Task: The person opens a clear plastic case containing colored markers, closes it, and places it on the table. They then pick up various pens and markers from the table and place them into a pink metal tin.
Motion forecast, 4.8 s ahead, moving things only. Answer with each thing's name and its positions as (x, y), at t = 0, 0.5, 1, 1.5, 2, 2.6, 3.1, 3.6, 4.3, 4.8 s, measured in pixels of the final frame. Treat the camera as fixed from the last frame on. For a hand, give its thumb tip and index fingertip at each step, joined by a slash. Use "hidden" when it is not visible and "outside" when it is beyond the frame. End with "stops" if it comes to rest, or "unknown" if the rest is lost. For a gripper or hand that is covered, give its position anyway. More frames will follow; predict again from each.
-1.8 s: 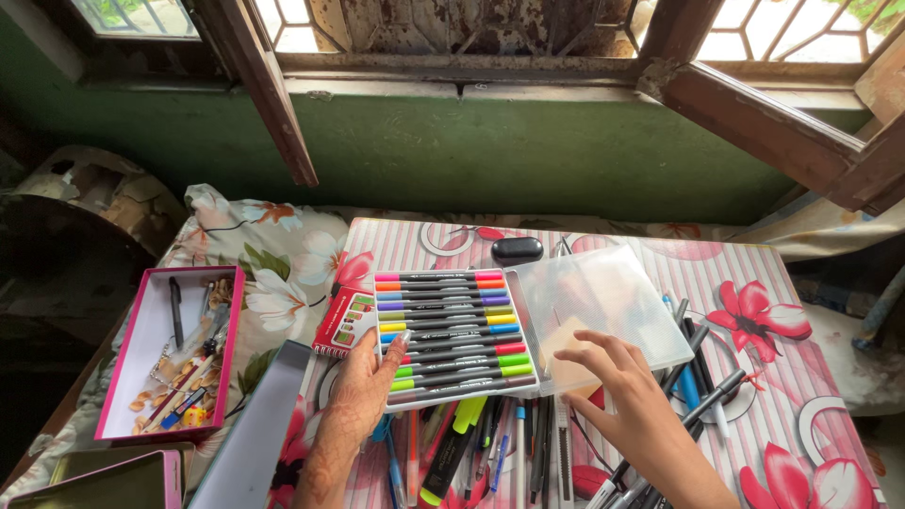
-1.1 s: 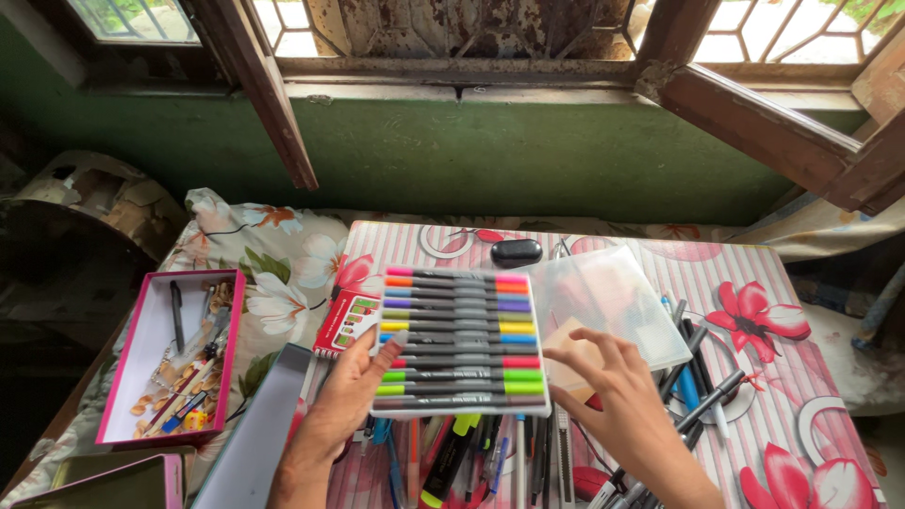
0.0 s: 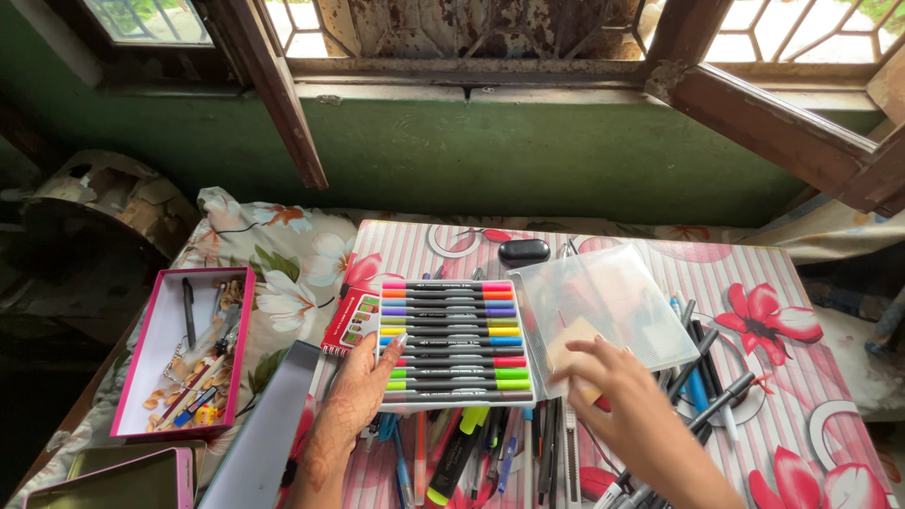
tray of colored markers: (454, 342) (456, 343) (463, 340) (472, 335) (469, 335) (466, 333) (482, 339) (489, 338) (495, 340) (516, 274)
clear plastic marker case: (604, 317) (609, 318) (614, 322) (616, 324) (615, 320) (616, 320) (624, 322) (626, 322) (623, 327) (640, 268)
left hand: (398, 342)/(405, 339) (404, 341)/(407, 338) (410, 341)/(408, 340) (421, 337)/(417, 334) (420, 334)/(416, 331) (414, 329)/(411, 328) (437, 342)/(426, 342) (441, 343)/(431, 343) (434, 339)/(439, 333) (452, 277)/(458, 268)
right hand: (571, 394)/(558, 381) (518, 279)/(515, 260) (509, 275)/(523, 269) (513, 274)/(525, 269) (560, 412)/(561, 384) (551, 409)/(555, 394) (560, 421)/(552, 407) (577, 408)/(573, 374) (666, 310)/(684, 285) (698, 251)/(697, 232)

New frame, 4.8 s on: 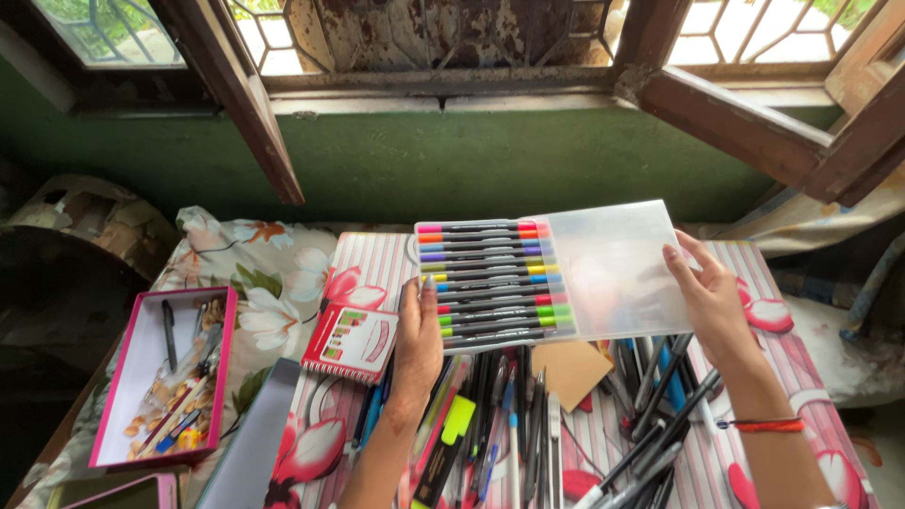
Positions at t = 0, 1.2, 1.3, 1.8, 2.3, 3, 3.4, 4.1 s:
tray of colored markers: (492, 283) (548, 273) (547, 276) (548, 272) (540, 287) (538, 292) (541, 288) (553, 279)
clear plastic marker case: (615, 271) (608, 279) (607, 283) (606, 281) (599, 287) (600, 289) (604, 287) (611, 283)
left hand: (428, 288)/(435, 279) (470, 267)/(481, 249) (453, 262)/(478, 249) (472, 268)/(479, 241) (482, 281)/(465, 254) (476, 290)/(459, 266) (476, 287)/(450, 252) (481, 286)/(475, 245)
right hand: (669, 253)/(668, 234) (674, 266)/(676, 243) (671, 268)/(674, 249) (668, 271)/(669, 255) (660, 272)/(669, 251) (659, 276)/(668, 252) (664, 275)/(672, 255) (679, 270)/(680, 251)

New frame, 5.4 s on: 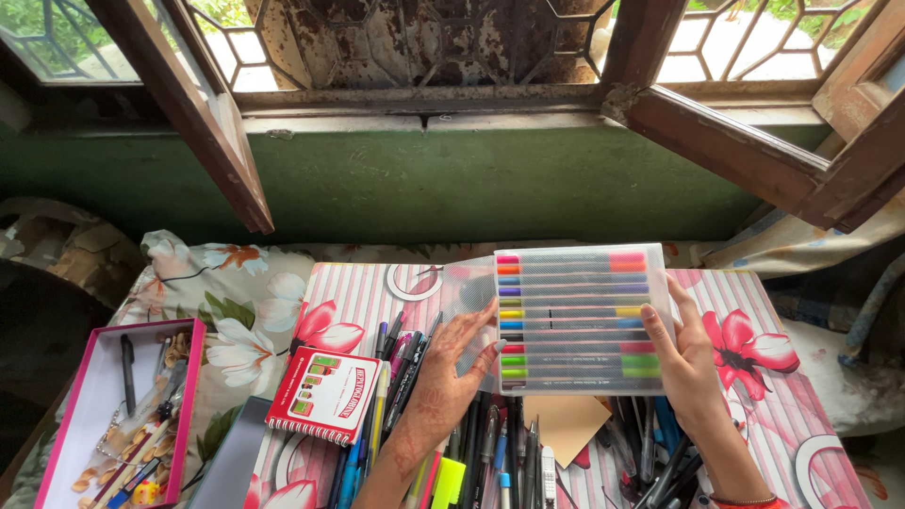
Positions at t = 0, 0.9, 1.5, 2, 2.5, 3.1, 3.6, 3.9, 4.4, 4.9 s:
tray of colored markers: (577, 320) (573, 326) (567, 328) (559, 332) (552, 332) (551, 334) (569, 320) (567, 322) (572, 318) (560, 318)
clear plastic marker case: (581, 320) (578, 326) (571, 328) (563, 332) (556, 332) (555, 334) (572, 320) (570, 322) (574, 318) (564, 318)
left hand: (503, 354)/(501, 302) (498, 344)/(508, 322) (502, 342)/(505, 324) (472, 325)/(492, 307) (483, 330)/(489, 304) (474, 323)/(474, 292) (468, 334)/(480, 303) (488, 338)/(489, 309) (494, 344)/(494, 309) (462, 343)/(463, 293)
right hand: (649, 312)/(660, 278) (647, 314)/(653, 276) (646, 313)/(644, 282) (650, 309)/(643, 290) (650, 310)/(633, 296) (637, 309)/(628, 292) (658, 307)/(654, 290) stops

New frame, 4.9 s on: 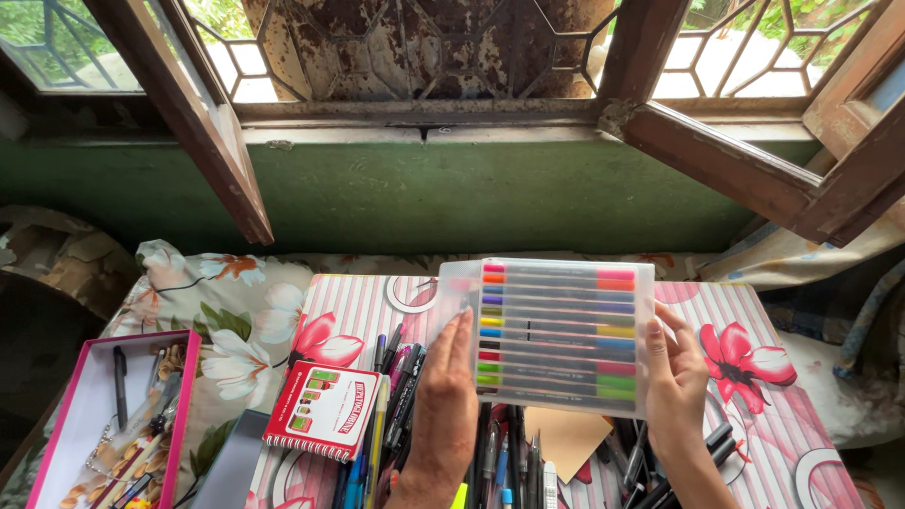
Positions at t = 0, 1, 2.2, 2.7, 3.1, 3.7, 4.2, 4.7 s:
tray of colored markers: (559, 334) (545, 342) stops
clear plastic marker case: (563, 334) (552, 342) stops
left hand: (460, 359)/(462, 309) (474, 349)/(477, 325) (468, 345)/(472, 326) stops
right hand: (656, 327)/(647, 307) (648, 334)/(643, 300) (634, 332)/(627, 317) (638, 335)/(611, 331) (627, 339)/(602, 334) (614, 346)/(628, 338) (630, 339)/(627, 331) (639, 339)/(648, 317)

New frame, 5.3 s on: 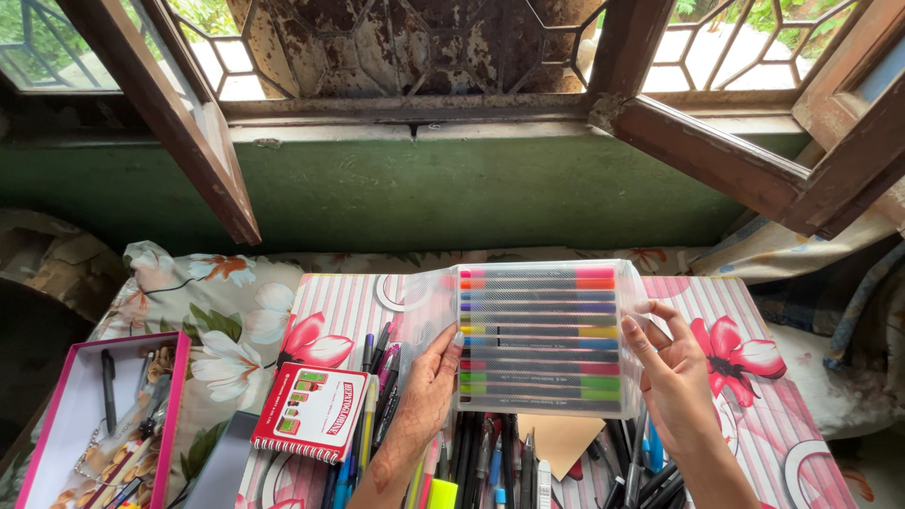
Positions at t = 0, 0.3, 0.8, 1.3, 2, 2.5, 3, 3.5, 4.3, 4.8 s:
tray of colored markers: (540, 336) (540, 337) (543, 326) (543, 337) (507, 330) (473, 325) (477, 329) (480, 332) (477, 332) (484, 335)
clear plastic marker case: (544, 336) (544, 337) (546, 326) (544, 337) (507, 330) (473, 325) (477, 329) (479, 333) (477, 332) (484, 335)
left hand: (457, 343)/(466, 326) (465, 342)/(455, 312) (460, 342)/(465, 305) (437, 321)/(476, 313) (444, 331)/(454, 307) (424, 333)/(423, 310) (426, 333)/(424, 311) (426, 335)/(425, 312) (427, 336)/(424, 314) (432, 338)/(440, 325)
right hand: (634, 325)/(638, 305) (632, 328)/(637, 307) (644, 320)/(644, 300) (646, 325)/(636, 300) (532, 396)/(500, 374) (550, 384)/(548, 369) (549, 386)/(530, 362) (545, 393)/(546, 377) (528, 424)/(507, 403) (526, 418)/(511, 401)

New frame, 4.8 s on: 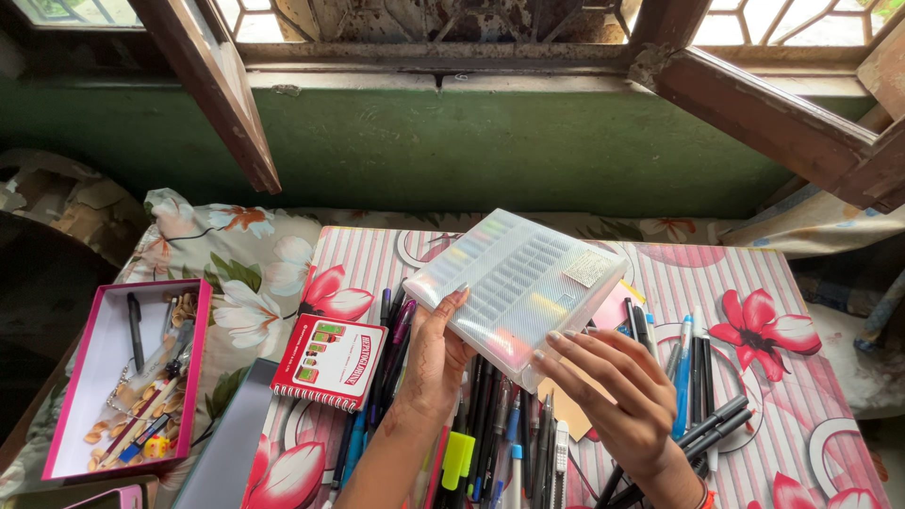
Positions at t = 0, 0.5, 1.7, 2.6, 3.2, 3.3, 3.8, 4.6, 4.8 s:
tray of colored markers: (512, 293) (508, 290) (506, 285) (531, 296) (509, 311) (508, 312) (501, 317) (492, 314) (493, 314)
clear plastic marker case: (512, 293) (508, 290) (506, 285) (531, 296) (509, 311) (508, 312) (501, 317) (492, 314) (493, 314)
left hand: (457, 293)/(464, 282) (454, 294)/(450, 273) (455, 292)/(447, 267) (437, 267)/(424, 242) (602, 354)/(602, 256) (600, 360)/(596, 256) (592, 370)/(579, 257) (587, 361)/(563, 260) (584, 361)/(567, 262)
right hand: (554, 376)/(540, 359) (558, 377)/(544, 358) (631, 303)/(612, 273) (637, 300)/(636, 272) (609, 313)/(614, 281) (608, 315)/(614, 282) (600, 316)/(605, 282) (595, 316)/(597, 282) (592, 316)/(598, 286)

